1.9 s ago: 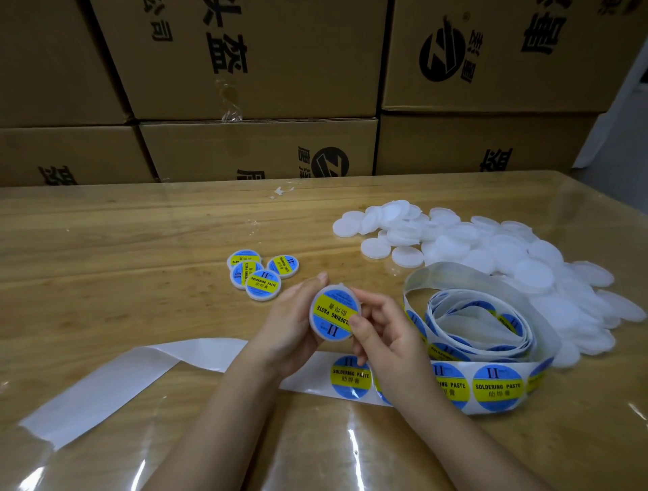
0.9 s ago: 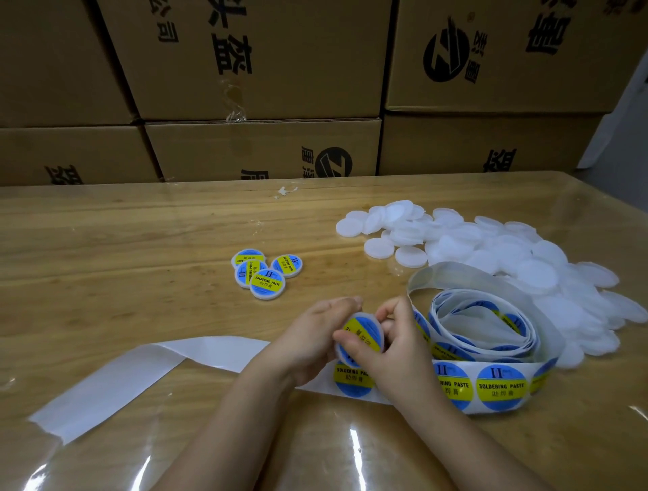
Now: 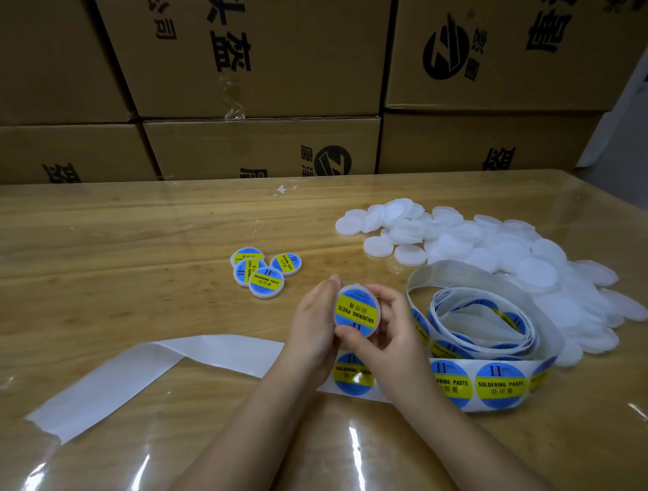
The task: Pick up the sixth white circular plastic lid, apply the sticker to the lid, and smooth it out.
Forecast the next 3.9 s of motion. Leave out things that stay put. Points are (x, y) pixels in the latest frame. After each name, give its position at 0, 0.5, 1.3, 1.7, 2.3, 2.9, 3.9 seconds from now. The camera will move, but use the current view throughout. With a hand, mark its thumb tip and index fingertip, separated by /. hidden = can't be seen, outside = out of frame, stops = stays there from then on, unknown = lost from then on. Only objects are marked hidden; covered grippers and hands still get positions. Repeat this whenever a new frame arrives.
white round lid with blue and yellow label: (356, 311) (382, 317) (360, 306) (271, 279) (270, 279) (287, 272) (290, 268)
left hand: (338, 276)/(354, 296) (399, 312)/(376, 318) (351, 282)/(360, 304) (257, 274)/(267, 280) (271, 295)/(269, 290) (287, 300)/(292, 281) (349, 328)/(347, 340)
right hand: (334, 331)/(357, 291) (402, 293)/(393, 305) (374, 301)/(370, 295) (354, 319)/(348, 299) (349, 324)/(336, 322) (342, 332)/(331, 335) (347, 326)/(339, 333)

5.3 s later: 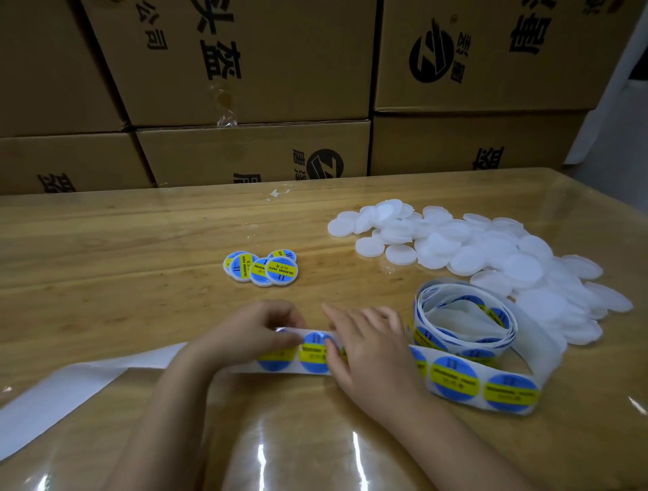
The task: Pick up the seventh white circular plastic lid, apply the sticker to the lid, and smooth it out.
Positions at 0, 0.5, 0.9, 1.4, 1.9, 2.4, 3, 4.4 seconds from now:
white round plastic lid: (370, 247) (370, 247) (370, 247) (361, 254) (309, 309) (299, 304) (305, 297) (321, 287)
roll of stickers on white backing strip: (466, 329) (466, 328) (467, 326) (466, 326) (467, 326) (466, 324) (474, 310) (457, 315)
round blue and yellow sticker: (276, 352) (300, 354) (294, 358) (298, 367) (298, 369) (300, 361) (310, 347) (305, 355)
round blue and yellow sticker: (317, 353) (337, 355) (329, 363) (330, 369) (334, 369) (336, 368) (339, 346) (339, 366)
left hand: (300, 337)/(301, 337) (323, 326)/(321, 334) (332, 284)/(333, 277) (361, 269)/(357, 246) (309, 314)/(302, 300) (311, 320)/(303, 280) (302, 292)/(290, 313) (313, 285)/(304, 309)
right hand: (331, 338)/(325, 310) (346, 338)/(328, 311) (340, 345)/(325, 335) (341, 350)/(325, 347) (347, 347)/(320, 334) (337, 344)/(317, 332) (341, 326)/(326, 318) (314, 336)/(311, 339)

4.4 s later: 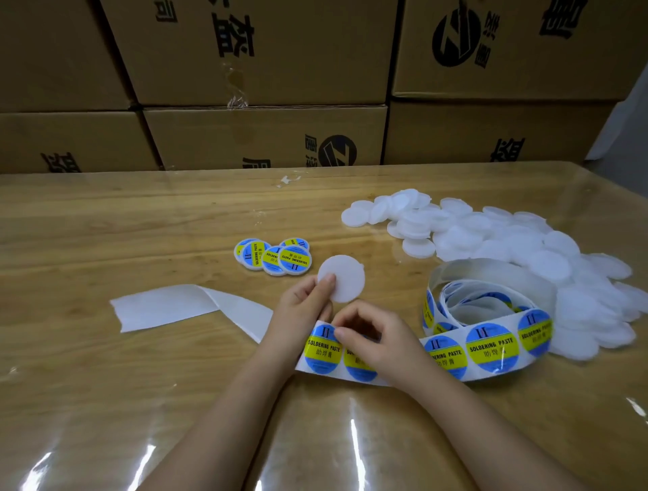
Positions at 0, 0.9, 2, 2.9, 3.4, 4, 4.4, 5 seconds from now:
white round plastic lid: (341, 278) (338, 275) (316, 270) (348, 284) (348, 285) (351, 288) (347, 285) (347, 291)
round blue and yellow sticker: (323, 349) (316, 344) (355, 285) (352, 285) (352, 287) (355, 290) (348, 287) (348, 292)
left hand: (331, 276)/(322, 301) (331, 274)/(338, 293) (309, 277)/(307, 293) (342, 289)/(355, 292) (343, 289)/(356, 294) (350, 297)/(359, 298) (341, 288)/(353, 290) (339, 293)/(342, 269)
right hand: (332, 329)/(331, 333) (325, 327)/(324, 318) (372, 286)/(365, 276) (365, 284)/(366, 278) (364, 286)/(365, 279) (363, 288)/(367, 282) (359, 286)/(372, 277) (364, 291)/(356, 272)

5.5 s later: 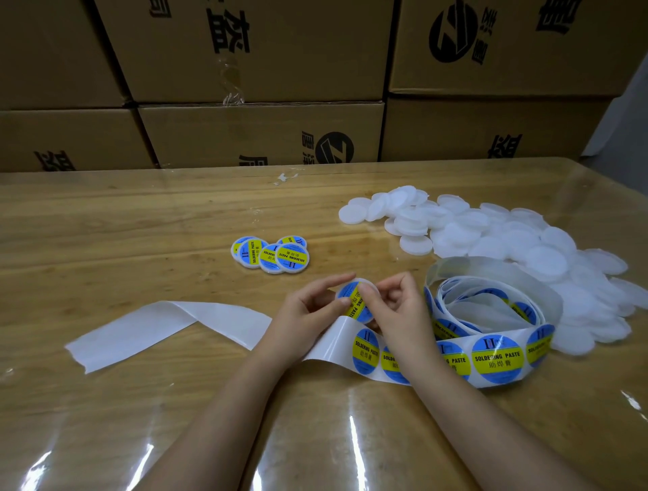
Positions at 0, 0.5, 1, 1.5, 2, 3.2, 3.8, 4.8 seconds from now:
white round plastic lid: (357, 301) (354, 298) (347, 287) (351, 285) (344, 289) (345, 293) (350, 297) (289, 275)
round blue and yellow sticker: (357, 302) (354, 299) (347, 287) (351, 285) (344, 289) (345, 293) (350, 297) (289, 275)
left hand: (350, 300)/(359, 275) (349, 300)/(353, 274) (341, 302)/(344, 271) (338, 296)/(341, 266) (332, 285)/(338, 269) (339, 291)/(343, 270) (342, 293)/(349, 269) (280, 279)/(275, 277)
right hand: (357, 285)/(374, 290) (370, 280)/(369, 286) (347, 296)/(353, 270) (349, 300)/(355, 263) (356, 291)/(350, 270) (356, 288)/(357, 281) (366, 281)/(365, 289) (357, 294)/(354, 274)

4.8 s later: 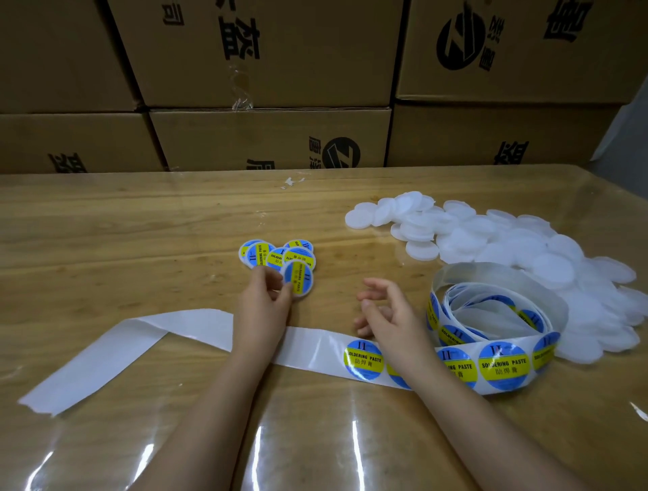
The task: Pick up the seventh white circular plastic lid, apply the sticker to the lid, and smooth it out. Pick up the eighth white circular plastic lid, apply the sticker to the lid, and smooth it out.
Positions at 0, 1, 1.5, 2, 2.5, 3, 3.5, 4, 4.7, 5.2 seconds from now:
white round plastic lid: (296, 278) (279, 262) stops
white round plastic lid: (358, 219) (358, 219) (358, 219) (358, 219) (358, 219) (358, 219) (358, 219) (358, 219) (358, 219) (383, 275)
roll of stickers on white backing strip: (495, 322) (495, 322) (495, 322) (500, 334) (500, 325) (498, 325) (496, 322) (494, 321) (493, 318) (491, 316)
round blue and yellow sticker: (296, 278) (279, 262) stops
round blue and yellow sticker: (362, 359) (362, 359) (362, 359) (355, 394) (313, 353) (330, 342) (332, 343) (332, 341) (326, 363) (331, 365)
left hand: (287, 282)/(282, 281) (309, 294)/(300, 286) (363, 313)/(355, 320) (368, 379)/(380, 375) (322, 340)/(327, 332) (329, 307)/(330, 316) (361, 245)/(353, 227) (368, 245)/(361, 240) (328, 311)/(324, 284) (390, 284)/(394, 269)
right hand: (363, 299)/(361, 279) (361, 302)/(352, 293) (366, 299)/(357, 291) (375, 301)/(363, 292) (341, 333)/(338, 308) (343, 320)/(336, 295) (341, 326)/(339, 328) (342, 325)/(342, 329) (329, 348)/(338, 351) (329, 344)/(338, 345)

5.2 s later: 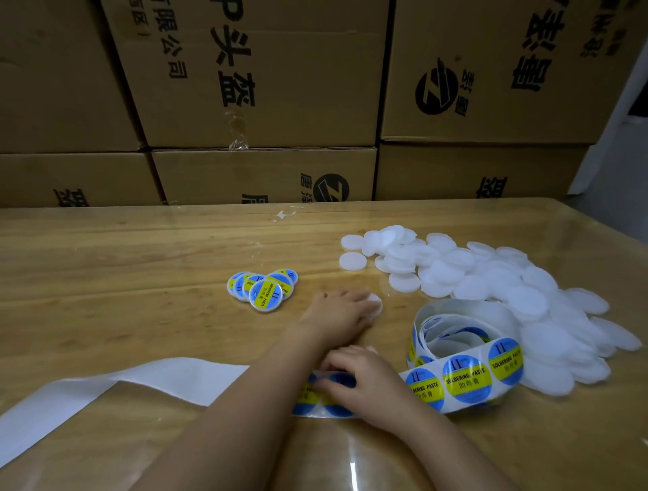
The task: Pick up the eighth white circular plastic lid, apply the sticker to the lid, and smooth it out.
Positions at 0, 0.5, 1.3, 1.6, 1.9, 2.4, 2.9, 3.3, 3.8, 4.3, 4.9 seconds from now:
white round plastic lid: (369, 306) (328, 304) (318, 335) (310, 335) (303, 334) (292, 333) (331, 320) (335, 322) (335, 323) (336, 325) (338, 327)
round blue and yellow sticker: (306, 398) (301, 391) (301, 384) (297, 384) (295, 387) (332, 328) (349, 316) (339, 321) (338, 324) (338, 326) (339, 329)
left hand: (372, 315)/(377, 300) (331, 302)/(319, 304) (311, 316)/(295, 343) unknown
right hand: (308, 376)/(318, 378) (309, 380)/(320, 384) (310, 374)/(313, 376) (306, 369)/(303, 367) (301, 375)/(287, 361) (345, 326)/(344, 321) (361, 314)/(358, 306) (351, 318)/(350, 312) (349, 321)/(348, 315) stops

